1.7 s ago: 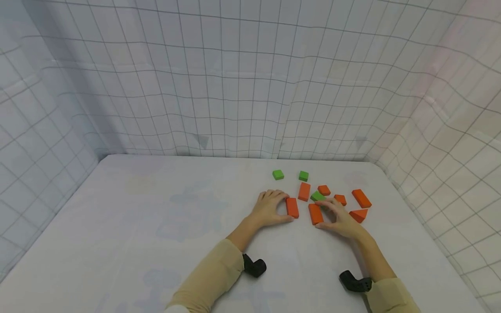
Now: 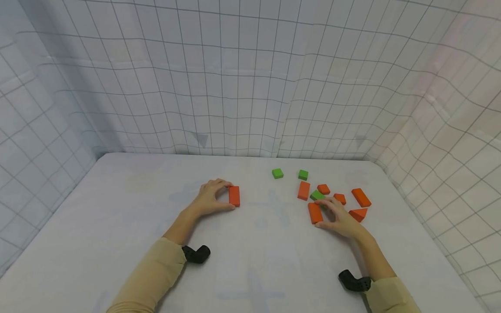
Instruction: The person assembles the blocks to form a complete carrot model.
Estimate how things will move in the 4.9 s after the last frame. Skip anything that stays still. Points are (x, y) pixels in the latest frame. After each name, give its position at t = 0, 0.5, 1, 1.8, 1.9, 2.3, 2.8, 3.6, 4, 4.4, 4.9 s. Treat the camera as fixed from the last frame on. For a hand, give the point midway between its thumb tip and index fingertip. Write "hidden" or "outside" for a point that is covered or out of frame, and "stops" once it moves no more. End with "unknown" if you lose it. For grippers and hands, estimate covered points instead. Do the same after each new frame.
orange rectangular block: (315, 213) (315, 213) (314, 213) (287, 197) (283, 196) (268, 193) (251, 197) (244, 197) stops
right hand: (307, 214) (307, 214) (305, 213) (279, 198) (275, 197) (260, 194) (242, 197) (236, 198) (236, 198) (236, 198) (246, 188)

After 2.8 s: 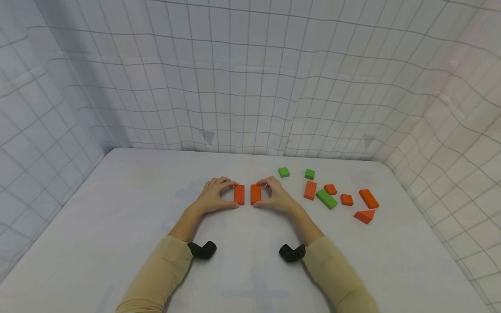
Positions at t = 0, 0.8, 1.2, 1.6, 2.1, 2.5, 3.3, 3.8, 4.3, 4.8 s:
light orange rectangular block: (310, 190) (310, 190) (310, 190) (310, 190) (310, 190) (310, 190) (310, 190) (310, 191) (310, 190) (298, 188)
right hand: (248, 194) (242, 195) (242, 195) (241, 195) (252, 186) (279, 179) (305, 188) (304, 190) (304, 190) (291, 189)

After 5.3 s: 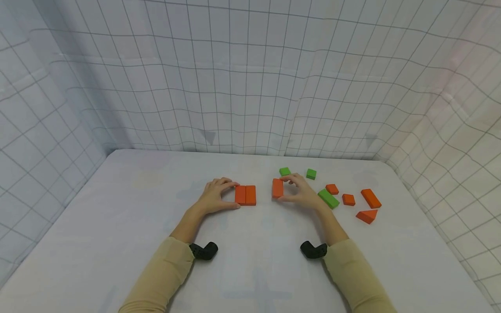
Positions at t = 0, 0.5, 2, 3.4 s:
light orange rectangular block: (278, 190) (264, 194) (261, 195) (260, 193)
right hand: (272, 190) (258, 194) (256, 192) (327, 184)

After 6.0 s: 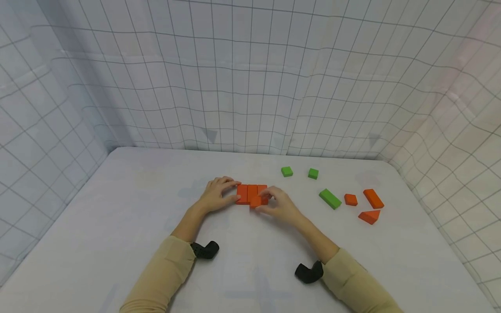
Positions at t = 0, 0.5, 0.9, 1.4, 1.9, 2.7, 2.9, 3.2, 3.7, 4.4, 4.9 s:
small orange square block: (256, 202) (249, 208) stops
right hand: (250, 203) (243, 208) (242, 209) (242, 210) (242, 210) (242, 208) (250, 201) (279, 187) (327, 183) (348, 196) (346, 199)

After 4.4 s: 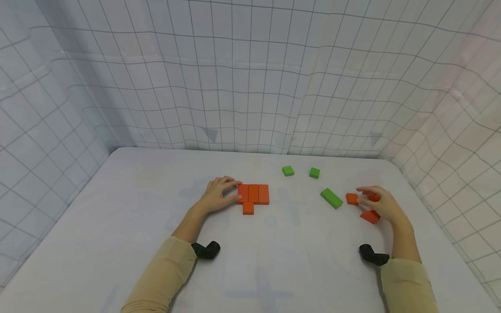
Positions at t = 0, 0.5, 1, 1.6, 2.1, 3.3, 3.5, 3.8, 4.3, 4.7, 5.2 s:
small orange square block: (352, 199) (352, 198) (351, 195) (309, 188) (275, 201) (260, 210) stops
right hand: (349, 195) (348, 198) (346, 195) (304, 190) (271, 202) (253, 211) stops

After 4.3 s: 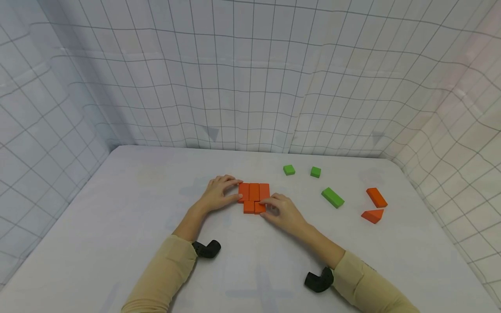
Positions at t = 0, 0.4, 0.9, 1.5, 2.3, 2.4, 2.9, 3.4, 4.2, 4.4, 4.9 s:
long orange rectangular block: (377, 197) (377, 197) (377, 197) (377, 197) (377, 197) (377, 197) (377, 197) (378, 195) (305, 186) (287, 196) (260, 220)
right hand: (252, 209) (252, 209) (252, 208) (283, 181) (374, 190) (374, 193) (370, 199) (373, 197) (302, 189) (283, 198) (256, 220)

